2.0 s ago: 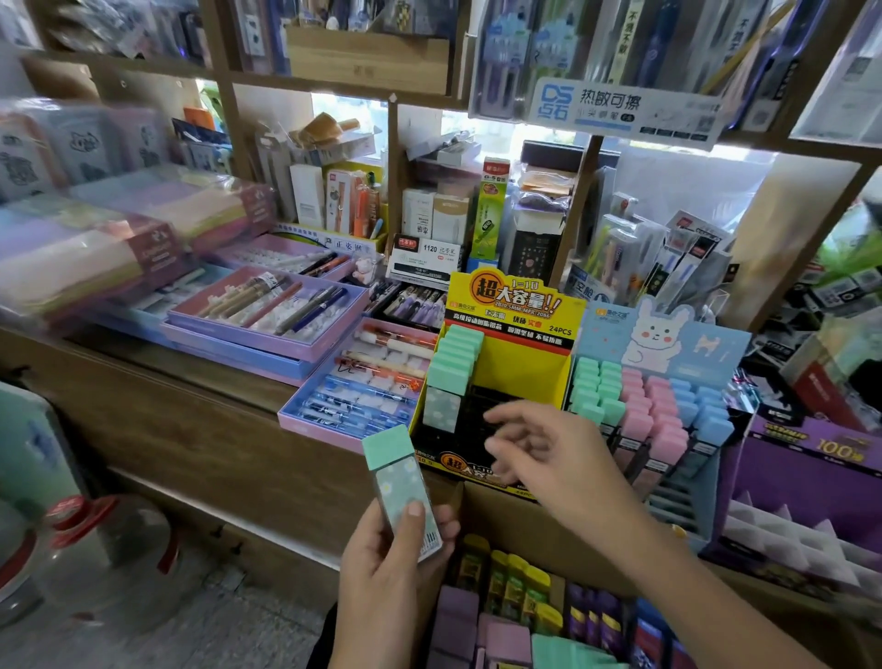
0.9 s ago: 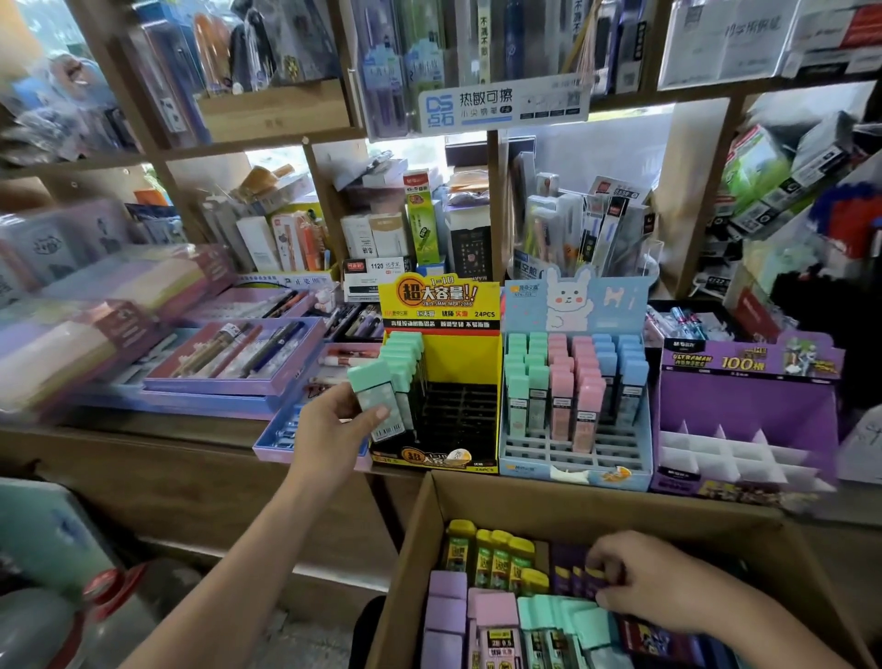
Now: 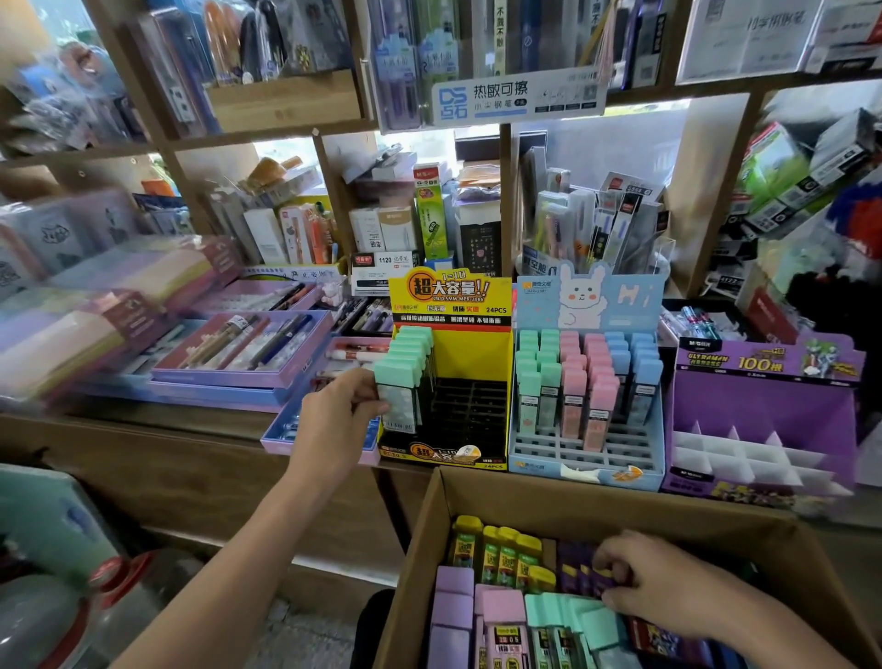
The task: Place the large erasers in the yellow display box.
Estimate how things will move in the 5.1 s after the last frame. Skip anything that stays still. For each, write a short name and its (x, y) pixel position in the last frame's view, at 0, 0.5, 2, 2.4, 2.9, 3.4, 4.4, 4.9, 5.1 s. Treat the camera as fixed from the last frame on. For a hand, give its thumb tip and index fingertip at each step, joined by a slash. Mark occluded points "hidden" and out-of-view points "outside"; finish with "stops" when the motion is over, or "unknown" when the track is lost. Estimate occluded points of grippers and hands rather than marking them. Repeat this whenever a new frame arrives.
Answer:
green-capped dotted eraser case: (606, 641) (606, 641) outside outside outside (569, 621) (496, 441) (456, 357) (448, 349)
green-capped labelled eraser case: hidden hidden outside (582, 667) (567, 668) (551, 611) (429, 493) (411, 487) (409, 488)
green-capped labelled eraser case: hidden hidden outside (567, 664) (558, 664) (540, 607) (402, 492) (383, 488) (380, 488)
green-capped labelled eraser case: hidden hidden hidden hidden hidden hidden (387, 494) (369, 493) (368, 492)
left hand: (377, 401)/(383, 388) (380, 405)/(380, 396) outside/(571, 637) outside/(592, 652) outside (556, 601)/(560, 601) (425, 485)/(434, 473) (407, 484)/(422, 474) (407, 490)/(421, 475)
right hand: (592, 589)/(587, 565) (590, 593)/(585, 567) outside outside outside (565, 623)/(547, 595) (514, 414)/(512, 404) (479, 328)/(473, 325) (467, 326)/(462, 325)

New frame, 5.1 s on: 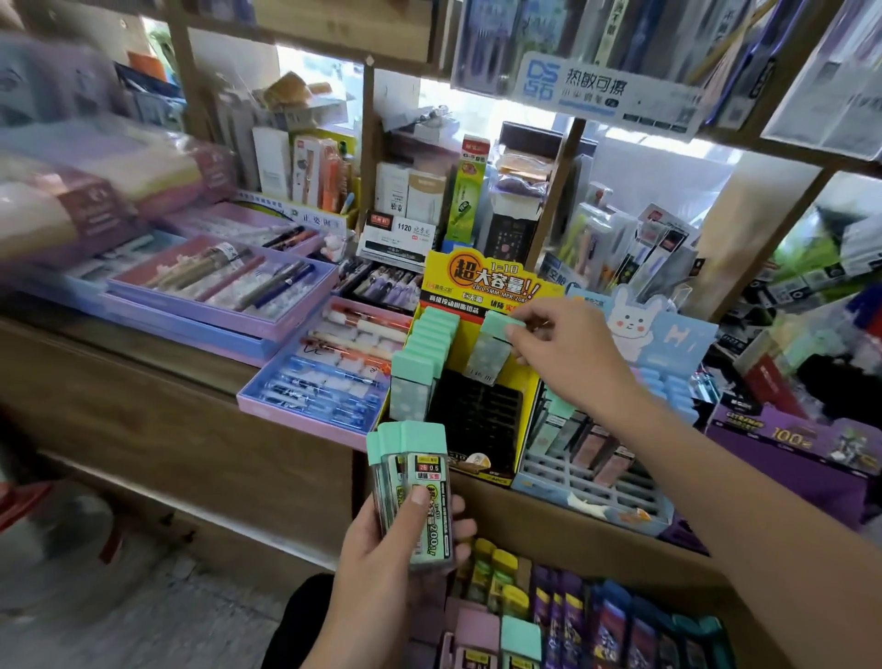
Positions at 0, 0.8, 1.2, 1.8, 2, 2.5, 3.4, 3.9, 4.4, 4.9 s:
green-capped dotted eraser case: (492, 348) (471, 352) (472, 352) (474, 349) (474, 349) (474, 349) hidden hidden hidden hidden
green-capped labelled eraser case: (426, 494) (427, 494) (426, 494) (432, 491) (439, 490) (452, 494) (479, 349) (473, 358) (468, 358) (476, 348)
green-capped labelled eraser case: (393, 487) (394, 485) (392, 484) (397, 482) (407, 480) (417, 480) (416, 498) (416, 496) (411, 503) (436, 499)
left hand: (428, 497)/(437, 480) (427, 500)/(438, 482) (426, 497)/(441, 483) (437, 504)/(445, 489) (442, 508)/(448, 488) (434, 503)/(451, 491) (431, 503)/(442, 493) (429, 498)/(443, 494) (428, 518)/(452, 502) (443, 513)/(451, 491)
right hand: (510, 326)/(506, 323) (486, 333)/(480, 330) (501, 329)/(488, 327) (497, 338)/(481, 327) (470, 374)/(462, 368) (455, 433)/(456, 426) (497, 330)/(498, 328) (490, 342)/(486, 334) (493, 337)/(477, 323) (466, 391)/(461, 385)

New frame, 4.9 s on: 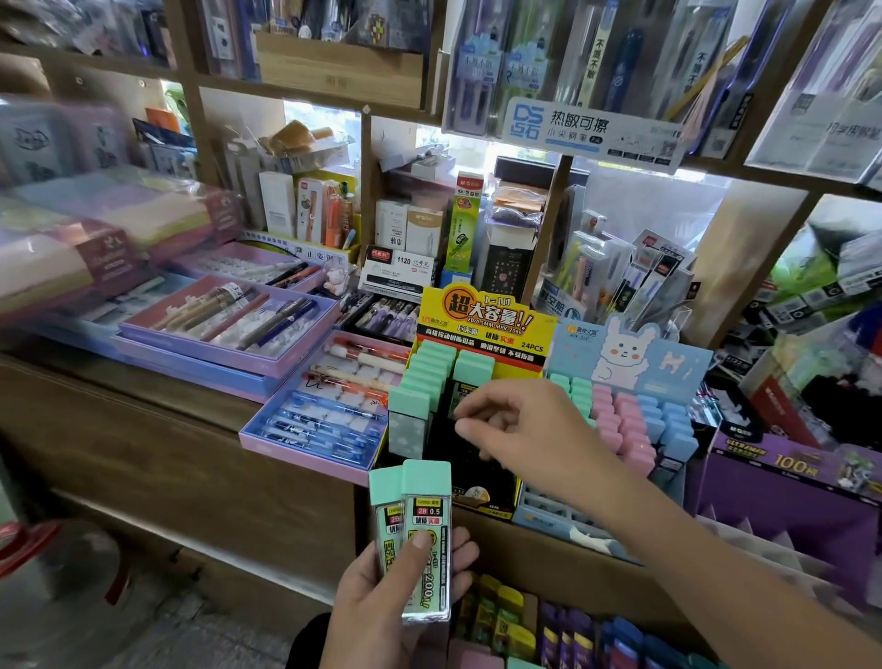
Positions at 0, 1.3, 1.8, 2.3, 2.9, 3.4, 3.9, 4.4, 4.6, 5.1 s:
green-capped labelled eraser case: (426, 541) (468, 391) (465, 397) (464, 399) (471, 396) (471, 396) hidden hidden hidden hidden
green-capped labelled eraser case: (390, 528) (403, 548) (404, 547) (404, 548) (418, 551) (482, 452) (473, 398) (467, 408) stops
left hand: (438, 553)/(449, 529) (417, 534)/(448, 541) (420, 538)/(451, 539) (422, 537)/(451, 536) (434, 539)/(463, 544) (510, 637)/(508, 631) (518, 666)/(508, 663) (503, 664)/(507, 654) (505, 668)/(508, 656) outside/(509, 656)
right hand: (461, 425)/(456, 420) (493, 376)/(492, 371) (488, 375)/(486, 371) (489, 376)/(478, 368) (427, 489)/(420, 472) (494, 419)/(495, 408) (497, 378)/(497, 371) (488, 387)/(483, 381) (483, 388)/(477, 380) (492, 404)/(481, 392)

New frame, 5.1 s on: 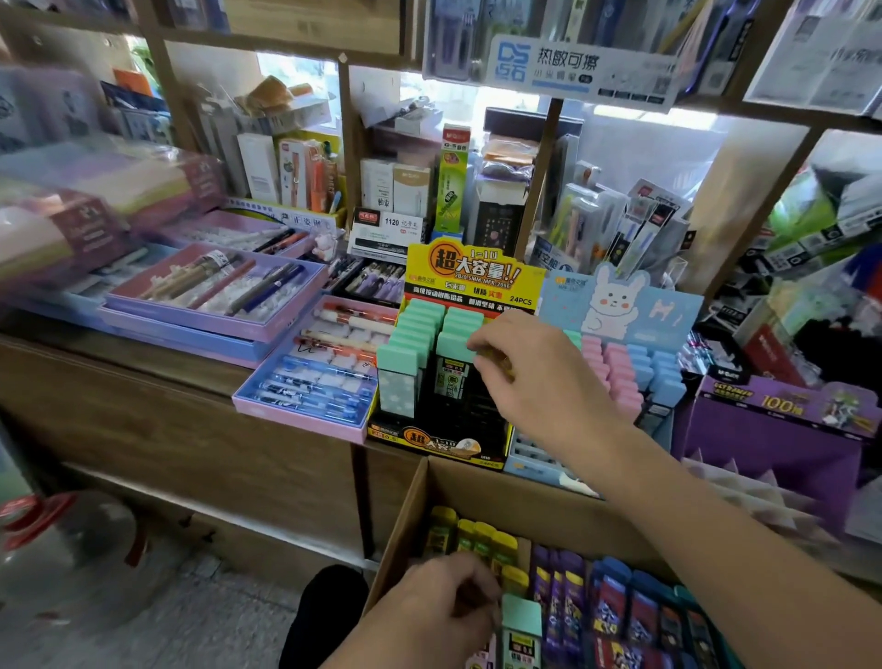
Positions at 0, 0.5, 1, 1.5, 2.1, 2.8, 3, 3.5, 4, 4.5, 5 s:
green-capped labelled eraser case: (521, 636) (521, 636) (521, 636) outside outside outside (568, 662) (567, 536) (492, 400) (457, 361) (448, 372)
pink labelled eraser case: hidden outside outside outside outside outside outside (445, 562) (435, 518) stops
left hand: (500, 604)/(501, 592) (494, 616)/(496, 600) (483, 667)/(453, 587) outside/(493, 637) outside/(518, 656) outside (527, 655)/(533, 620) (460, 540)/(473, 522) (445, 490)/(451, 472) stops
right hand: (479, 356)/(468, 346) (549, 644)/(539, 617) outside outside outside outside outside/(518, 622) (561, 502)/(537, 498) (503, 377)/(503, 364) (467, 339)/(462, 323) (462, 352)/(453, 337)

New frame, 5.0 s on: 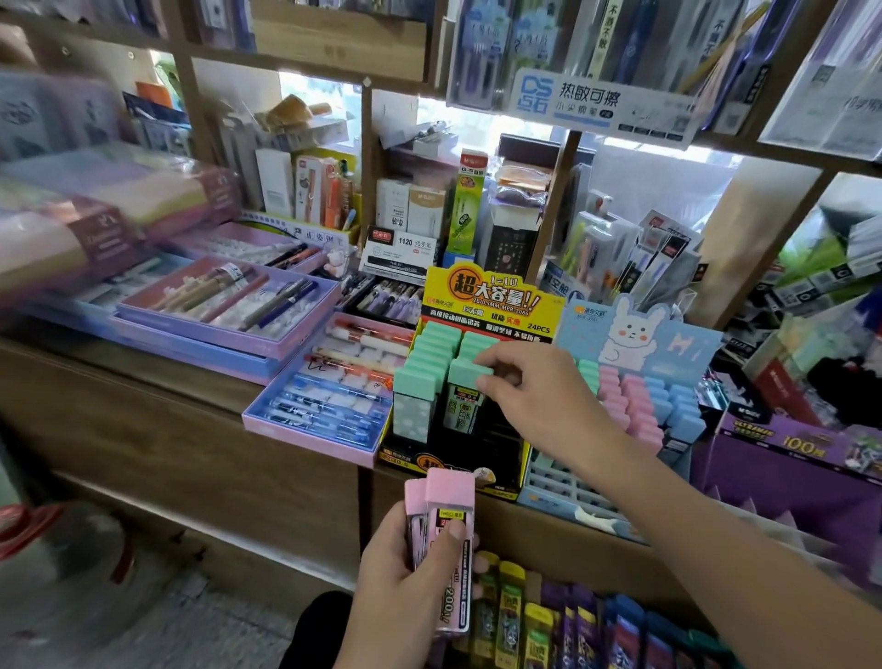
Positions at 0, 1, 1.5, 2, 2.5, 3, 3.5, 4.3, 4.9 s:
pink labelled eraser case: (449, 549) (448, 547) (455, 550) (501, 430) (472, 399) (465, 409) (465, 409) (485, 394) (485, 394)
pink labelled eraser case: (418, 531) (412, 528) (417, 531) (432, 555) (429, 555) (429, 555) (429, 556) (473, 491) (471, 404)
left hand: (457, 524)/(461, 502) (463, 528)/(461, 505) (472, 536)/(466, 499) (430, 527)/(450, 509) (429, 524)/(446, 507) (428, 523)/(448, 508) (428, 521)/(452, 511) (484, 470)/(491, 451) (457, 394)/(467, 377)
right hand: (480, 378)/(471, 362) (478, 421)/(467, 423) (462, 486)/(466, 482) (527, 394)/(525, 384) (496, 384)/(491, 379) (484, 389)/(481, 374) (493, 396)/(480, 373) (608, 668)/(598, 642) outside/(603, 639)

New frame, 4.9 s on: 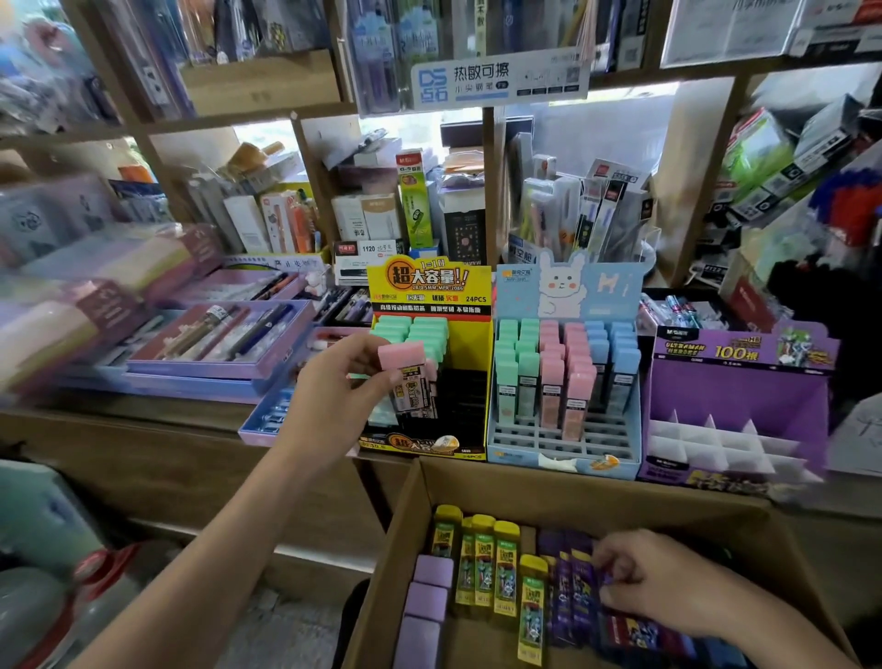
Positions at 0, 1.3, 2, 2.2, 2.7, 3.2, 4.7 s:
pink labelled eraser case: (408, 379) (415, 399) stops
purple eraser case: (416, 646) (416, 646) (416, 646) (416, 646) (416, 646) (416, 646) (483, 485)
purple eraser case: (426, 601) (426, 601) (426, 601) (426, 601) (426, 601) (426, 601) (429, 508)
left hand: (396, 374)/(398, 356) (399, 388)/(398, 366) (400, 393)/(400, 362) (399, 399)/(384, 347) (401, 538)/(407, 515) (403, 557)/(411, 523) (406, 504)/(422, 497)
right hand: (593, 598)/(590, 572) (593, 593)/(583, 565) (587, 592)/(577, 559) (570, 580)/(556, 547) (453, 647)/(462, 601) (409, 637)/(427, 600) (513, 464)/(506, 443)

